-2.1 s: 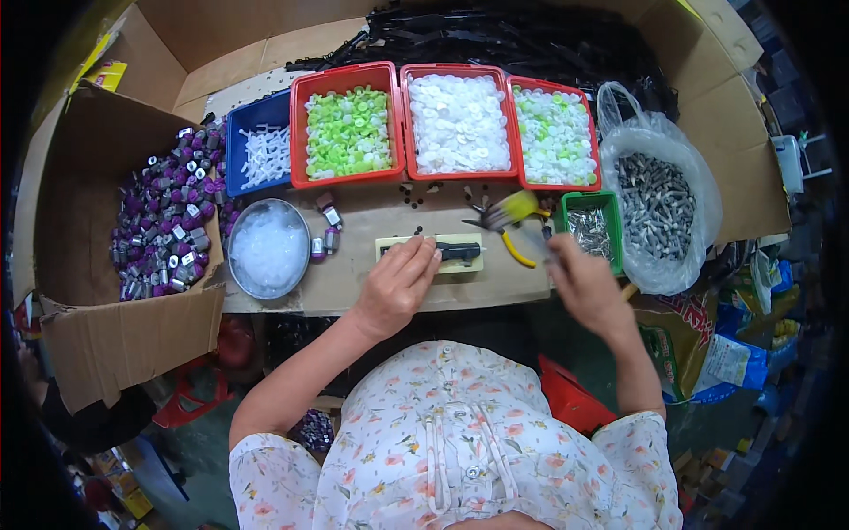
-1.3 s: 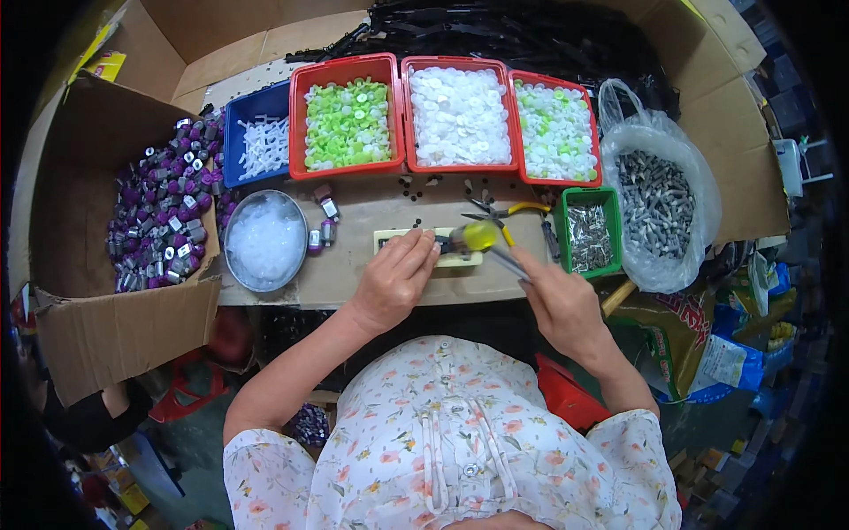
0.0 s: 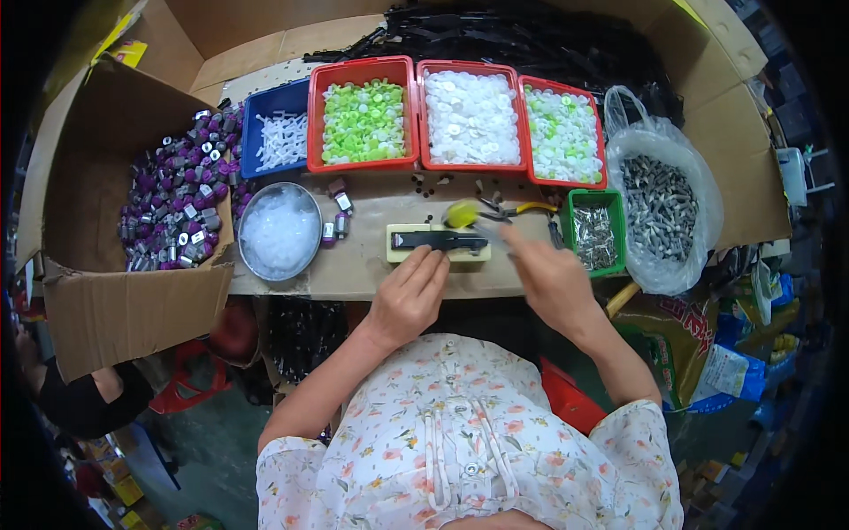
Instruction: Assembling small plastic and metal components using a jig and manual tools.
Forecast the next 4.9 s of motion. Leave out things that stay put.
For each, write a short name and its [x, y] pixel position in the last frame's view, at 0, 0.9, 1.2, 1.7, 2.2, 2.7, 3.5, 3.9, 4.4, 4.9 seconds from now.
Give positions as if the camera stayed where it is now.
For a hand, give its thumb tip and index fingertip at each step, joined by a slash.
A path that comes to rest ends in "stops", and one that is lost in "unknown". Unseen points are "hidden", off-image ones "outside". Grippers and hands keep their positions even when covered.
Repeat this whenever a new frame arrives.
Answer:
yellow-faced mallet with black grip: [520, 246] [588, 188] [594, 176] stops
yellow-handled pliers: [513, 216] [513, 216] [513, 216] [512, 230] [520, 218] [517, 237] [508, 269] [501, 299] [505, 220] [508, 220]
assembled black plastic housing: [438, 240] [447, 239] [447, 234] [414, 239] [432, 245] [436, 241] [440, 266] [432, 322] hidden hidden
left hand: [437, 277]/[446, 262] [442, 258]/[444, 240] [441, 247]/[445, 219] [431, 230]/[433, 202] [452, 244]/[455, 216] [460, 240]/[461, 213] [464, 273]/[469, 260] [445, 316]/[459, 331] [311, 348]/[310, 338] [344, 346]/[342, 328]
right hand: [520, 261]/[510, 223] [584, 194]/[584, 174] [574, 192]/[580, 174] [524, 244]/[522, 234] [531, 241]/[526, 249] [532, 266]/[509, 243] [519, 280]/[519, 275] [517, 304]/[520, 297] [521, 246]/[522, 214] [427, 61]/[431, 51]

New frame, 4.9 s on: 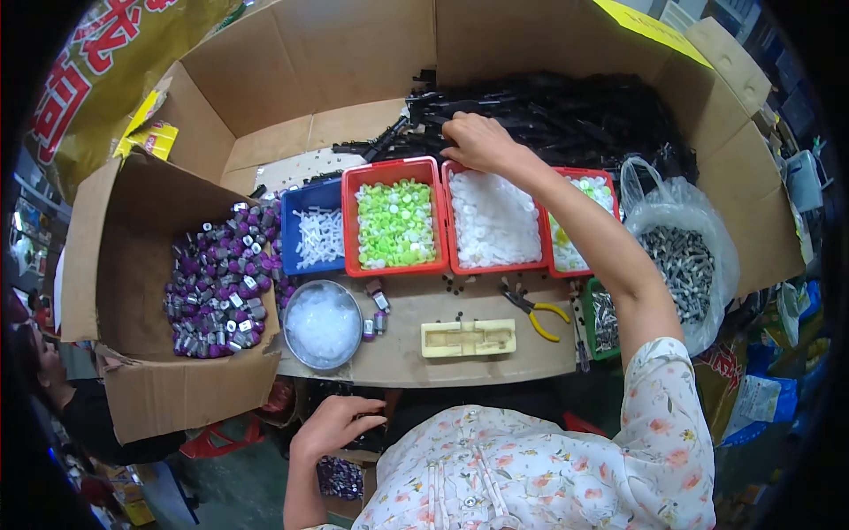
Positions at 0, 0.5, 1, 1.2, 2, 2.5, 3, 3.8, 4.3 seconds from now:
small bunch of black plastic housings: hidden hidden [324, 188] [329, 179] [261, 161] [268, 188] [257, 186] [306, 124] [359, 184]
large bunch of black plastic housings: hidden hidden [396, 155] [390, 152] [362, 113] [358, 145] [366, 74] [395, 160] [413, 101]
left hand: [382, 421]/[380, 404] [359, 147]/[357, 127] [335, 159]/[342, 145] [325, 183]/[336, 162] [254, 175]/[255, 169] [258, 195]/[261, 187] [251, 188]/[256, 186] [316, 101]/[315, 98] [371, 157]/[367, 147]
right hand: [452, 151]/[455, 141] [466, 115]/[472, 113] [417, 161]/[417, 143] [413, 175]/[391, 138] [376, 125]/[374, 108] [371, 139]/[359, 131] [384, 97]/[380, 82] [412, 163]/[405, 152] [395, 121]/[401, 112]

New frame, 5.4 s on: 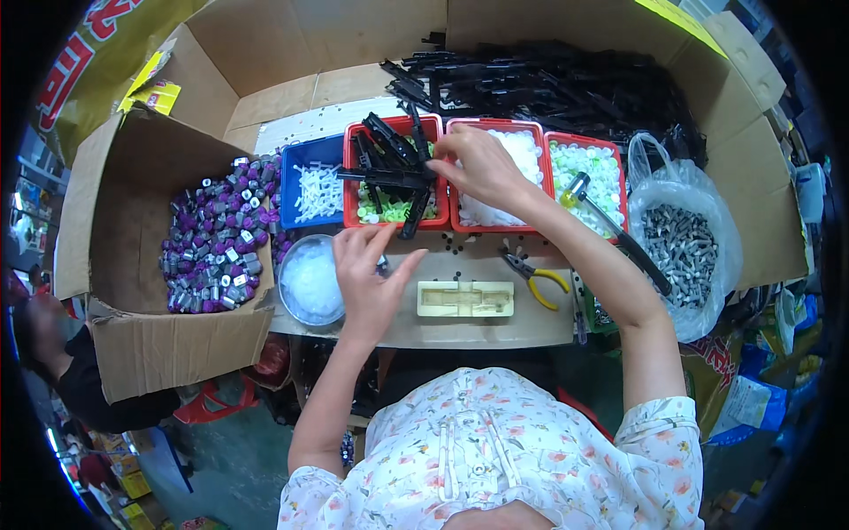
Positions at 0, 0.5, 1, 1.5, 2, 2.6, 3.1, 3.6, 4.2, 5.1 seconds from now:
black plastic housing half: [417, 209] [401, 194] [416, 205] [457, 263] [464, 297] [464, 298] [463, 297] [437, 299] [437, 299] [462, 297]
black plastic housing half: [419, 134] [428, 134] [495, 113] [499, 142] stops
small silver and purple motor: hidden hidden hidden [378, 254] [378, 254] [378, 254] [411, 256] [427, 249] [439, 289] [436, 297]
left hand: [409, 250]/[395, 226] [366, 212]/[372, 207] [361, 212]/[379, 214] [410, 267]/[415, 260] [423, 311]/[424, 302] [352, 272]/[354, 264] [405, 265]/[395, 257] [429, 262]/[426, 256] [433, 279]/[435, 270] [433, 313]/[434, 298]
right hand: [433, 166]/[444, 161] [436, 136]/[440, 146] [508, 133]/[511, 128] [497, 263]/[488, 253] [497, 310]/[490, 300] [497, 314]/[490, 302] [491, 300]/[489, 287] [433, 283]/[439, 260] [449, 301]/[452, 278] [484, 302]/[484, 282]

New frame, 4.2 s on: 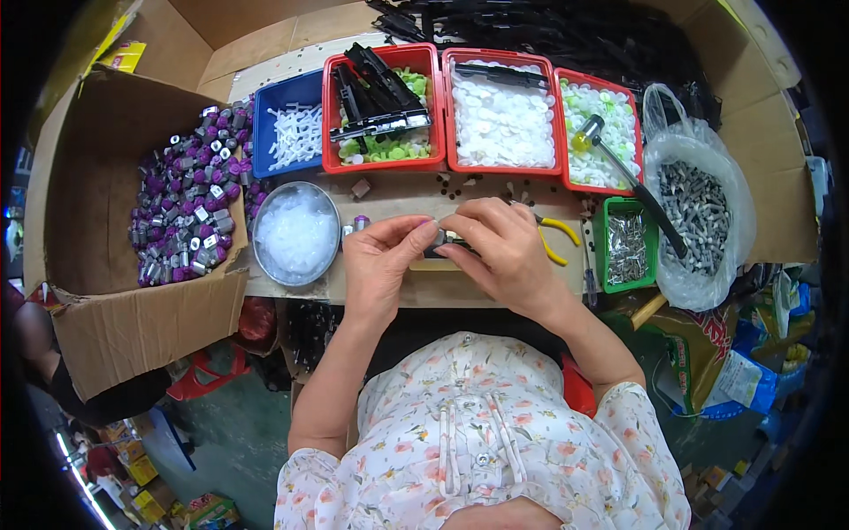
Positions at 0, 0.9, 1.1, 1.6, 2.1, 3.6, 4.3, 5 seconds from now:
small green plastic gear: hidden hidden hidden hidden [448, 197] [479, 243] [459, 252] [448, 251]
left hand: [428, 227]/[429, 217] [427, 267]/[428, 250] [406, 219]/[404, 207] [386, 151]/[382, 144] [435, 190]/[435, 184] [460, 241]/[462, 234] [442, 266]/[436, 231] [449, 279]/[450, 258]
right hand: [447, 253]/[451, 225] [487, 255]/[486, 231] [600, 230]/[604, 222] [618, 239]/[621, 233] [597, 230]/[596, 225] [491, 256]/[496, 241] [471, 253]/[469, 241] [463, 254]/[461, 244]

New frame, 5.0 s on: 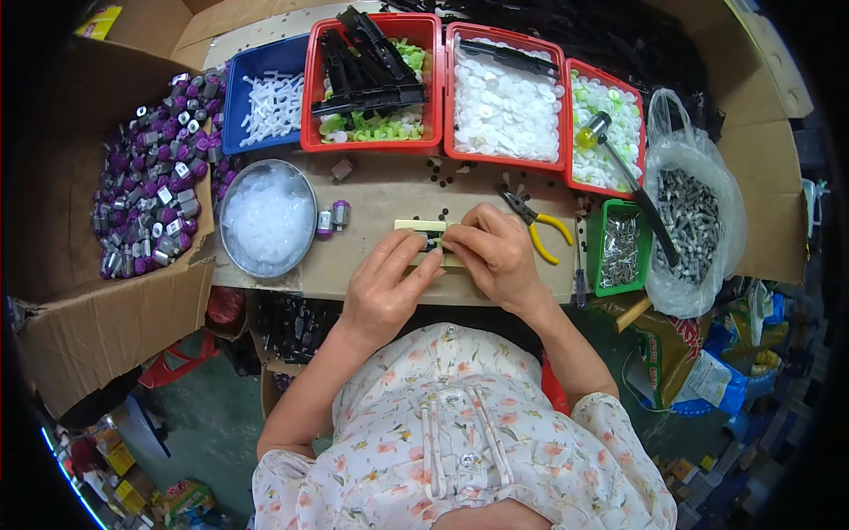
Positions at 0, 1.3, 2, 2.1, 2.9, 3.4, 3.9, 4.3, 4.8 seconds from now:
white plastic gear: hidden hidden hidden hidden [525, 166] [525, 188] [496, 222] [463, 246] hidden
thin metal axle pin: hidden hidden hidden hidden [543, 173] [528, 189] [498, 224] [464, 244] hidden
left hand: [432, 273]/[436, 252] [450, 225]/[450, 206] [512, 133]/[519, 127] [512, 135]/[519, 130] [523, 156]/[522, 155] [521, 190]/[522, 179] [493, 236]/[497, 207] [458, 259]/[461, 228] [437, 261]/[437, 231]
right hand: [450, 247]/[449, 236] [614, 235]/[618, 228] [614, 233]/[619, 229] [617, 234]/[621, 230] [549, 191]/[555, 178] [531, 209]/[539, 193] [508, 230]/[513, 220] [476, 256]/[476, 245] [463, 251]/[462, 241]

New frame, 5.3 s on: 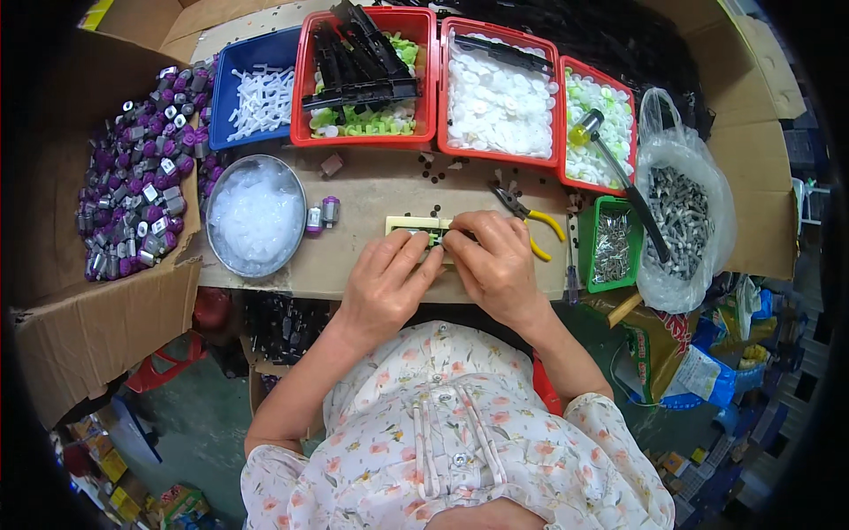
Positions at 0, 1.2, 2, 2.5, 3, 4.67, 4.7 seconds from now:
left hand: [430, 271]/[437, 250] [420, 271]/[432, 249] [424, 268]/[428, 251] [440, 265]/[447, 254] [553, 162]/[555, 161] [537, 208]/[536, 206] [537, 210]/[536, 208]
right hand: [454, 253]/[451, 240] [456, 253]/[447, 238] [452, 261]/[445, 238] [602, 227]/[603, 214] [607, 234]/[612, 228] [557, 225]/[565, 214] [554, 226]/[560, 216]

